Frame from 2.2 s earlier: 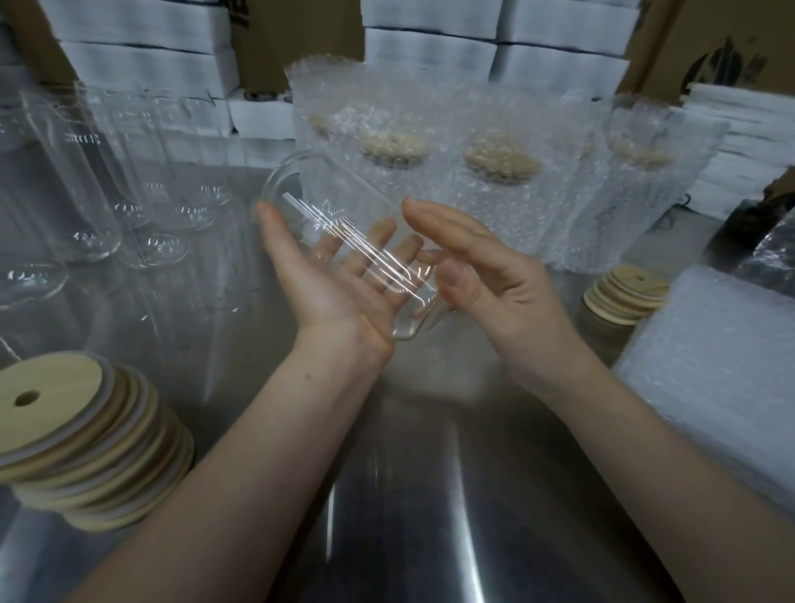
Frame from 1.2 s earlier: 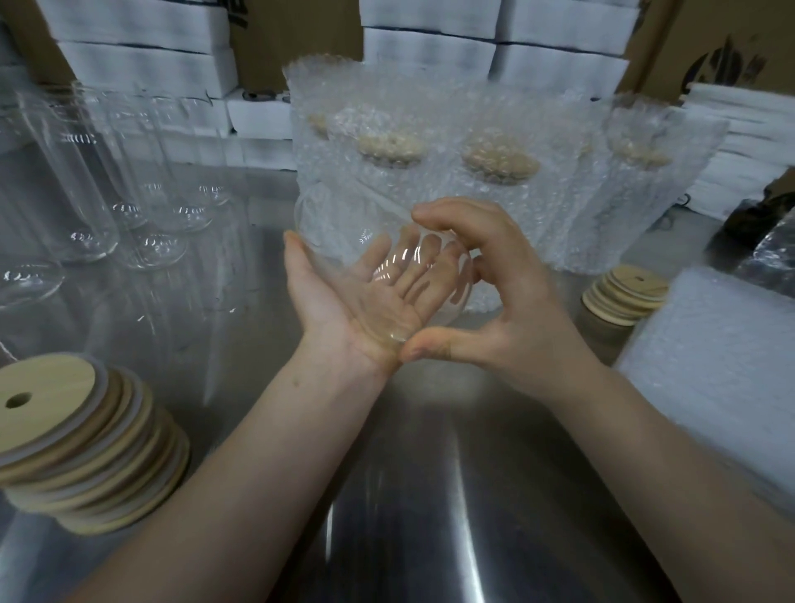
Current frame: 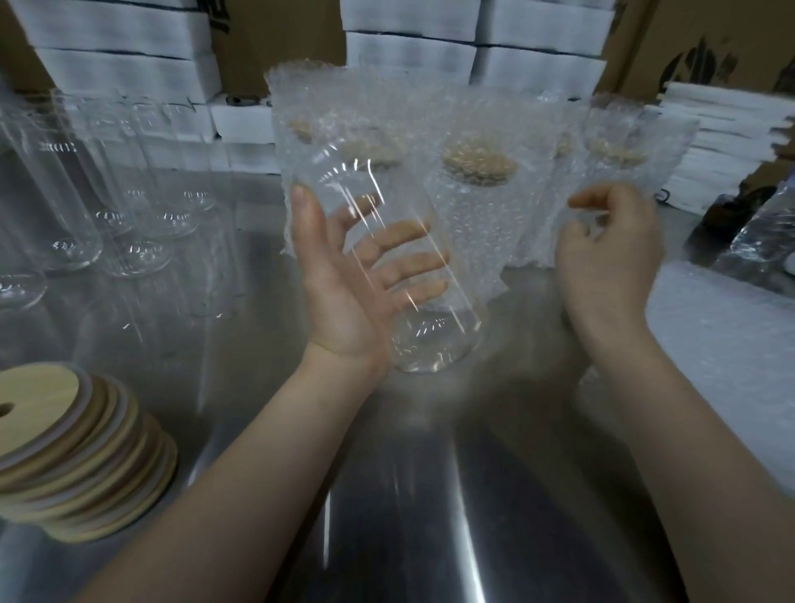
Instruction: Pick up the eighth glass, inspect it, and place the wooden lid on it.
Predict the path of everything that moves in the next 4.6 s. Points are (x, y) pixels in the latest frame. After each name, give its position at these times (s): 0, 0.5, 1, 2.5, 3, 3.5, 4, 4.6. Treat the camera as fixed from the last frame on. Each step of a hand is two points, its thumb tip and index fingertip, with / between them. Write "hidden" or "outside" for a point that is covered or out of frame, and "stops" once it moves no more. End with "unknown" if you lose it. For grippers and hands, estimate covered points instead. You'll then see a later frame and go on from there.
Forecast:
clear drinking glass: (395, 251) (418, 273) (388, 260) (379, 258) stops
round wooden lid: (610, 281) (611, 283) (575, 235) (525, 241) (524, 241) (520, 232) (511, 216) (531, 216)
left hand: (308, 182)/(386, 204) (449, 247)/(394, 210) (440, 237)/(359, 200) (477, 276)/(516, 236) (495, 280)/(513, 209) (492, 264)/(486, 227) (458, 233)/(425, 204) (460, 246)/(340, 194)
right hand: (581, 227)/(572, 203) (590, 276)/(591, 267) (616, 209)/(589, 220) (538, 201)/(505, 217) (547, 191)/(502, 209) (569, 180)/(500, 196) (584, 168)/(493, 204) (580, 168)/(491, 197)

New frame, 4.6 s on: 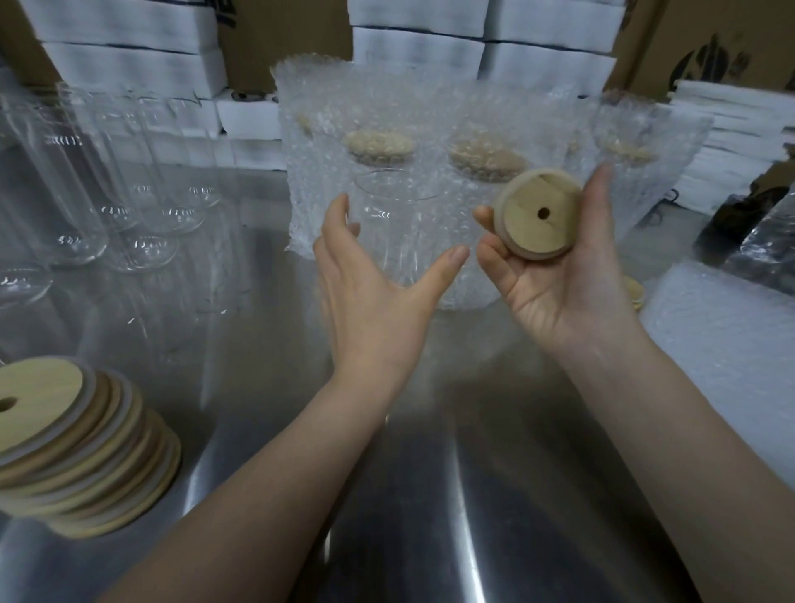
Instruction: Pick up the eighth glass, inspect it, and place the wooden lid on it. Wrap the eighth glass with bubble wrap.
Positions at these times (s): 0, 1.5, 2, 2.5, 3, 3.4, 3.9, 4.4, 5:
clear drinking glass: (388, 249) (446, 260) (436, 268) (435, 270) (436, 258) (357, 239) (308, 240) (303, 245) (303, 245)
round wooden lid: (542, 214) (517, 191) (496, 207) (490, 210) (484, 184) (356, 158) (305, 166) stops
bubble wrap pouch: (725, 361) (725, 361) (725, 361) (725, 361) (725, 361) (725, 361) (687, 355) (683, 353) (569, 323)
left hand: (468, 244)/(346, 190) (477, 298)/(431, 176) (466, 296)/(430, 180) (463, 296)/(427, 180) (481, 279)/(407, 161) (411, 236)/(298, 173) (363, 233)/(250, 186) (371, 219)/(246, 145) (507, 300)/(469, 277)
right hand: (592, 165)/(499, 195) (523, 202)/(520, 133) (501, 222)/(497, 154) (494, 227)/(488, 162) (542, 189)/(522, 136) (652, 267)/(669, 249) (672, 292)/(685, 272) (670, 275)/(719, 245) (587, 249)/(609, 204)

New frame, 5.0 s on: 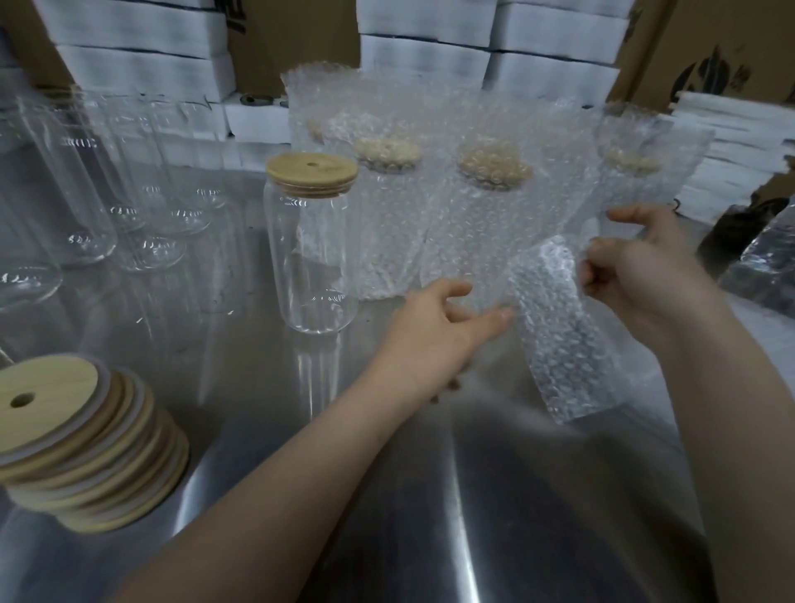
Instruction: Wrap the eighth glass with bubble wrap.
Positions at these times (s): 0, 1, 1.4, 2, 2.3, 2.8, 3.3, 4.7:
clear drinking glass: (314, 252) (314, 252) (310, 251) (376, 191) (388, 207) (457, 180) (488, 166) (519, 150)
round wooden lid: (312, 170) (312, 170) (309, 171) (479, 109) (477, 118) (557, 114) (591, 118) (633, 55)
bubble wrap pouch: (578, 329) (523, 328) (498, 343) (465, 363) (460, 356) (466, 324) (476, 315) (499, 319)
left hand: (511, 306)/(474, 283) (446, 315)/(462, 319) unknown
right hand: (590, 257)/(612, 213) (364, 245)/(393, 160) (271, 264)/(324, 151) (399, 185)/(473, 124) (417, 187)/(477, 129) (491, 154)/(557, 128) (525, 148)/(592, 134) (520, 142)/(634, 90)

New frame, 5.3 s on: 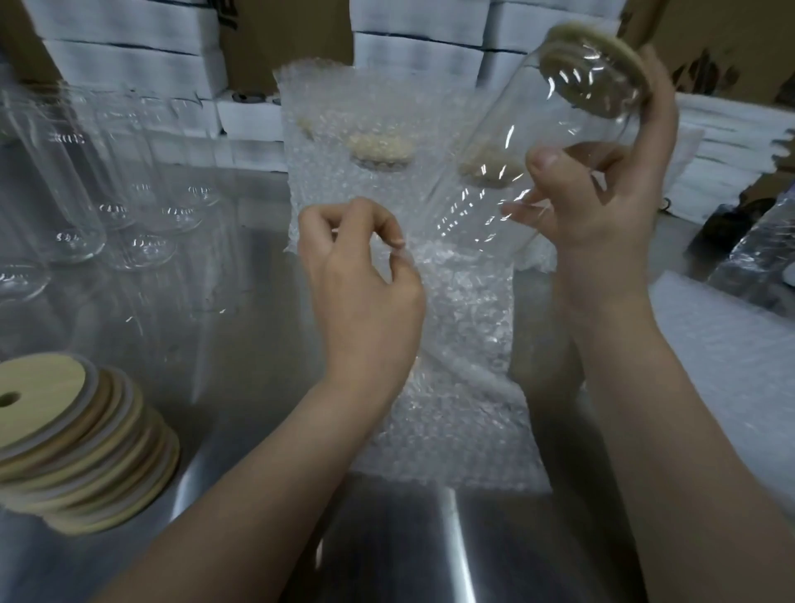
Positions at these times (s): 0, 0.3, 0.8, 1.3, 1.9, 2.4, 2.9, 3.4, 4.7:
clear drinking glass: (528, 159) (528, 163) (536, 177) (518, 175) (492, 183) (528, 183) (495, 192) (446, 228) (441, 261)
round wooden lid: (596, 68) (597, 77) (627, 85) (603, 79) (552, 88) (613, 86) (560, 101) (474, 140) (462, 171)
bubble wrap pouch: (453, 367) (437, 368) (422, 350) (402, 333) (390, 317) (403, 314) (398, 304) (412, 281) (426, 303)
left hand: (394, 261)/(401, 239) (398, 235)/(396, 235) (492, 299)/(419, 192) (502, 281)/(410, 188) (521, 273)/(403, 162) (487, 300)/(415, 174) (507, 280)/(417, 176) (485, 251)/(368, 139) (493, 268)/(402, 195)
right hand: (530, 145)/(627, 64) (532, 144)/(623, 81) (544, 134)/(647, 93) (519, 145)/(619, 92) (480, 162)/(574, 95) (524, 134)/(620, 106) (469, 165)/(572, 120) (409, 219)/(497, 141) (423, 209)/(489, 177)

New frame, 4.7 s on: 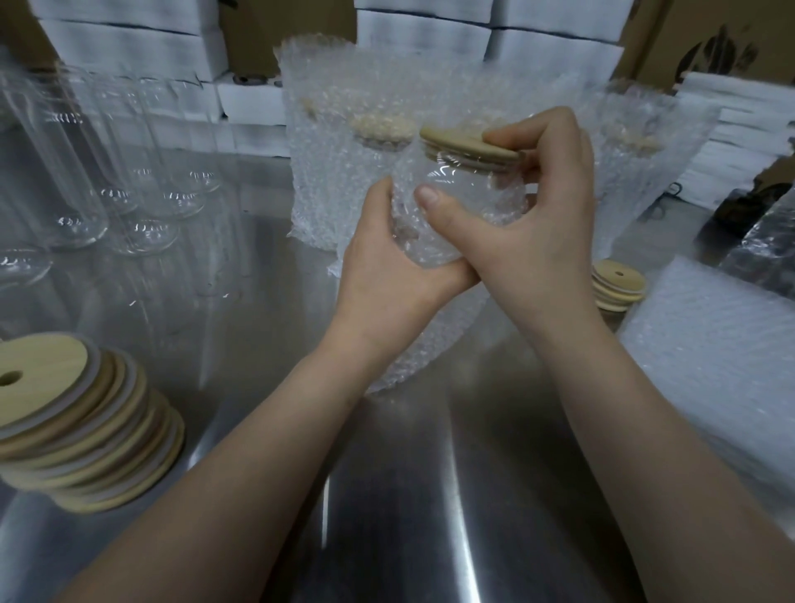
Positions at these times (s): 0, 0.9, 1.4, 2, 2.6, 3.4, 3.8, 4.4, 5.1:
clear drinking glass: (447, 242) (433, 261) (432, 266) (426, 270) (426, 270) (424, 256) (446, 268) (586, 262) (559, 228)
round wooden lid: (470, 148) (449, 173) (444, 183) (438, 190) (442, 189) (437, 169) (482, 185) (646, 172) (600, 161)
bubble wrap pouch: (431, 286) (433, 270) (433, 251) (426, 248) (426, 251) (422, 244) (442, 261) (579, 248) (556, 217)
left hand: (500, 248)/(407, 175) (450, 254)/(423, 185) (390, 183)/(404, 173) (377, 133)/(354, 139) (368, 162)/(341, 172) (379, 188)/(387, 157) (422, 196)/(431, 172) (487, 281)/(503, 269) (502, 350)/(490, 363)
right hand: (429, 187)/(497, 153) (534, 194)/(515, 130) (517, 149)/(519, 130) (488, 150)/(495, 147) (498, 173)/(524, 188) (500, 189)/(484, 157) (392, 237)/(501, 167) (565, 184)/(663, 159) (540, 174)/(630, 153)

